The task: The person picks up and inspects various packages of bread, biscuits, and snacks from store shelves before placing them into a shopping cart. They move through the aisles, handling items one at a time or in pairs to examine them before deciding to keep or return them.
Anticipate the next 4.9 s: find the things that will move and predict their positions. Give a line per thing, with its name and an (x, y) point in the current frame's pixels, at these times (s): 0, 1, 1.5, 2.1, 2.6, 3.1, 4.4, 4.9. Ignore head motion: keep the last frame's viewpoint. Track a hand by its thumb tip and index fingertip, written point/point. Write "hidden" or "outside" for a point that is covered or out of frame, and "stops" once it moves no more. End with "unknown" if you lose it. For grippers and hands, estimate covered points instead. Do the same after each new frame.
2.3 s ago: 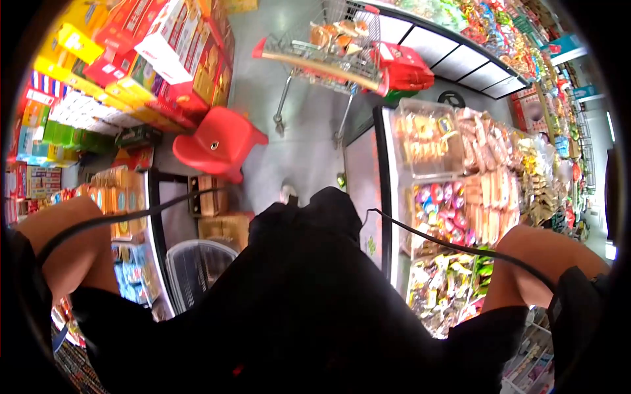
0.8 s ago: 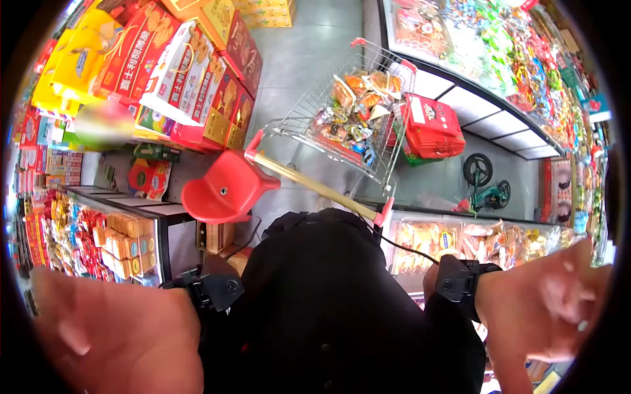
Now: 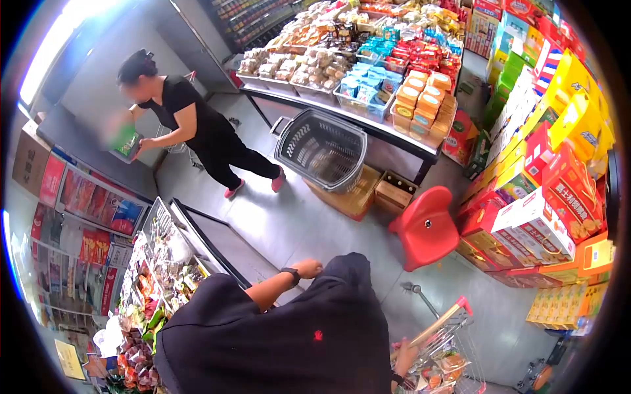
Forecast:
metal shopping cart with red corners: (442, 360) (418, 356) (408, 343) (379, 325) (361, 308) (335, 281) (283, 246) (267, 235)
left hand: (322, 269)/(321, 268) (323, 208)/(324, 212) (315, 206)/(316, 210) (281, 182)/(282, 183) (265, 168)/(267, 169) (251, 159)/(253, 161) (229, 135)/(232, 136) (199, 114)/(200, 117)
right hand: (406, 335)/(403, 339) (380, 329)/(379, 336) (368, 306)/(366, 316) (341, 278)/(340, 285) (313, 253)/(311, 260) (277, 223)/(275, 229) (215, 175)/(214, 180) (203, 160)/(202, 164)

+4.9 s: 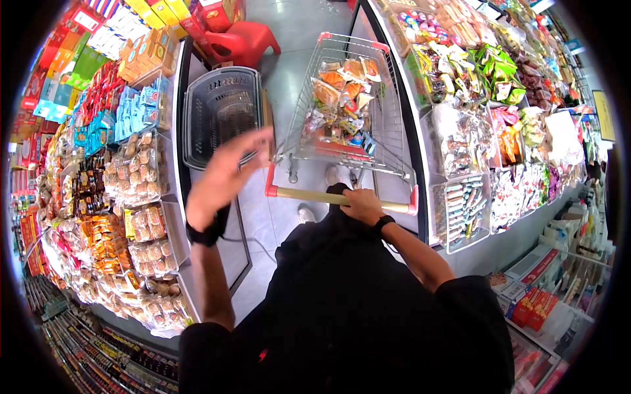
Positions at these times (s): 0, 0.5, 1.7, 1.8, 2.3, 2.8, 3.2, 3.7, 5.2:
metal shopping cart with red corners: (343, 118) (331, 92) stops
packaged round golden flatbread: hidden hidden (372, 60) (379, 47) (447, 136) (477, 348) (482, 365) (534, 321) (583, 227)
packaged round brown flatbread: hidden hidden (353, 75) (351, 66) (385, 86) (486, 312) (501, 338) (542, 302) (586, 217)
left hand: (266, 157)/(270, 131) (366, 20)/(361, 16) (351, 68)/(342, 68) (348, 59)/(340, 61) (381, 126)/(382, 109) (487, 307)/(487, 303) (492, 344)/(492, 337) (533, 312)/(534, 305) (583, 226)/(585, 216)
right hand: (342, 204)/(349, 198) (388, 64)/(386, 67) (377, 66)/(373, 66) (389, 58)/(384, 56) (453, 199)/(463, 173) (465, 364)/(471, 358) (474, 380)/(475, 367) (532, 334)/(532, 328) (583, 230)/(581, 227)

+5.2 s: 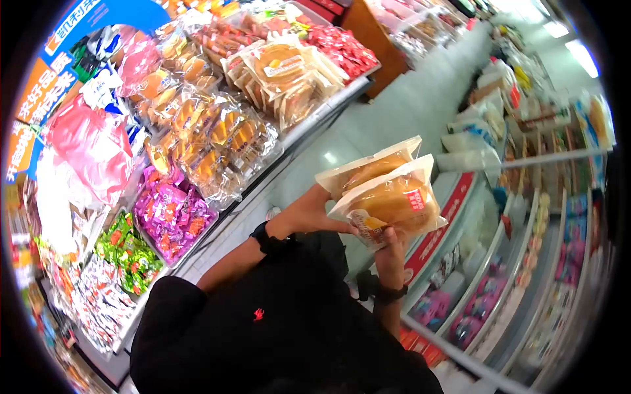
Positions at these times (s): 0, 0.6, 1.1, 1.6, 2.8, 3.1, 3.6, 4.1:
packaged round golden flatbread: (392, 204) (313, 49) (277, 39) (280, 35) hidden hidden hidden hidden
packaged round brown flatbread: (367, 169) (311, 54) hidden hidden hidden hidden hidden hidden
left hand: (351, 229)/(354, 171) (317, 74)/(296, 73) (278, 49)/(257, 59) (280, 48)/(267, 57) (261, 345)/(254, 347) (240, 385)/(242, 385) outside outside
right hand: (387, 225)/(387, 205) (332, 54)/(321, 44) (296, 38)/(291, 36) (302, 31)/(297, 32) (229, 326)/(221, 327) (194, 371)/(191, 368) outside outside

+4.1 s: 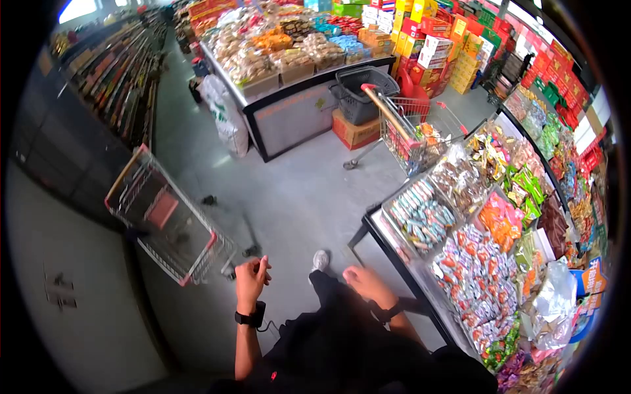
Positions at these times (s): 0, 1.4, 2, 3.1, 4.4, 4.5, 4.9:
metal shopping cart with red corners: (414, 128) (398, 109) (372, 102) (382, 147) stops
left hand: (267, 256)/(268, 265) (312, 77)/(314, 79) (320, 31)/(326, 30) (409, 100)/(410, 103) (369, 161)/(371, 156) stops
right hand: (346, 271)/(347, 271) (365, 127)/(377, 122) (358, 120)/(366, 118) (404, 145)/(407, 146) (383, 170)/(384, 174) stops

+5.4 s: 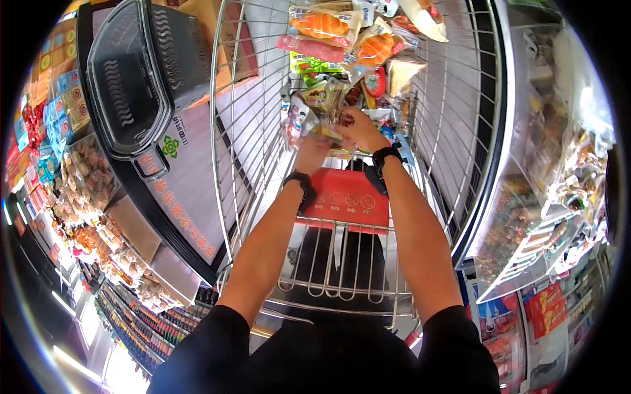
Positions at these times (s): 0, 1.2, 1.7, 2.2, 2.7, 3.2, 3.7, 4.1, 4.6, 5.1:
handful of clear-wrapped brown snacks: (347, 110) (475, 341) hidden hidden hidden hidden hidden hidden hidden hidden
handful of yellow-labeled snack packets: (323, 126) (340, 260) (317, 346) hidden hidden hidden hidden hidden hidden hidden
bunch of white and red snack packets: (297, 118) (297, 118) (297, 118) (297, 118) (297, 118) (297, 118) (297, 118) (288, 42) (288, 51) outside
left hand: (333, 141)/(322, 136) (315, 288)/(307, 253) outside unknown
right hand: (333, 126)/(340, 117) (438, 355)/(474, 342) unknown

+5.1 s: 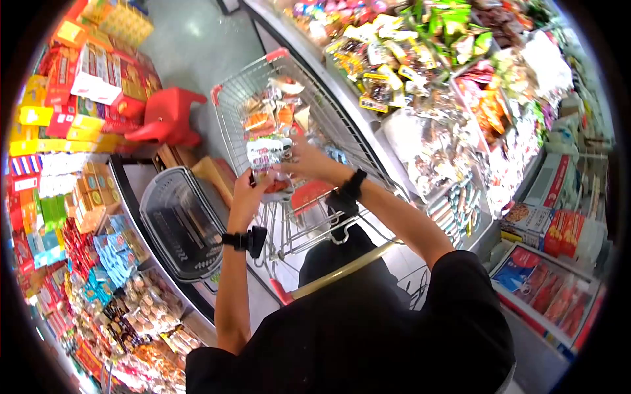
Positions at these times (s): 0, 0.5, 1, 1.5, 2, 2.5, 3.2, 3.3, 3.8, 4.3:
bunch of white and red snack packets: (269, 163) (313, 278) (349, 269) (325, 222) (405, 271) (471, 274) (501, 215) (505, 203) (504, 190) hidden
left hand: (272, 173)/(271, 170) (317, 291)/(309, 281) (354, 292)/(348, 272) (335, 244)/(325, 231) (400, 283)/(402, 272) (471, 284)/(470, 274) (505, 217)/(502, 213) (510, 207)/(508, 202) (501, 221)/(499, 216) (408, 261)/(408, 253)
right hand: (278, 167)/(284, 143) (323, 299)/(331, 281) (358, 286)/(365, 267) (339, 241)/(347, 225) (414, 287)/(418, 276) (481, 287)/(480, 280) (512, 219)/(508, 217) (514, 207)/(510, 207) (510, 201)/(513, 194) (460, 264)/(454, 258)

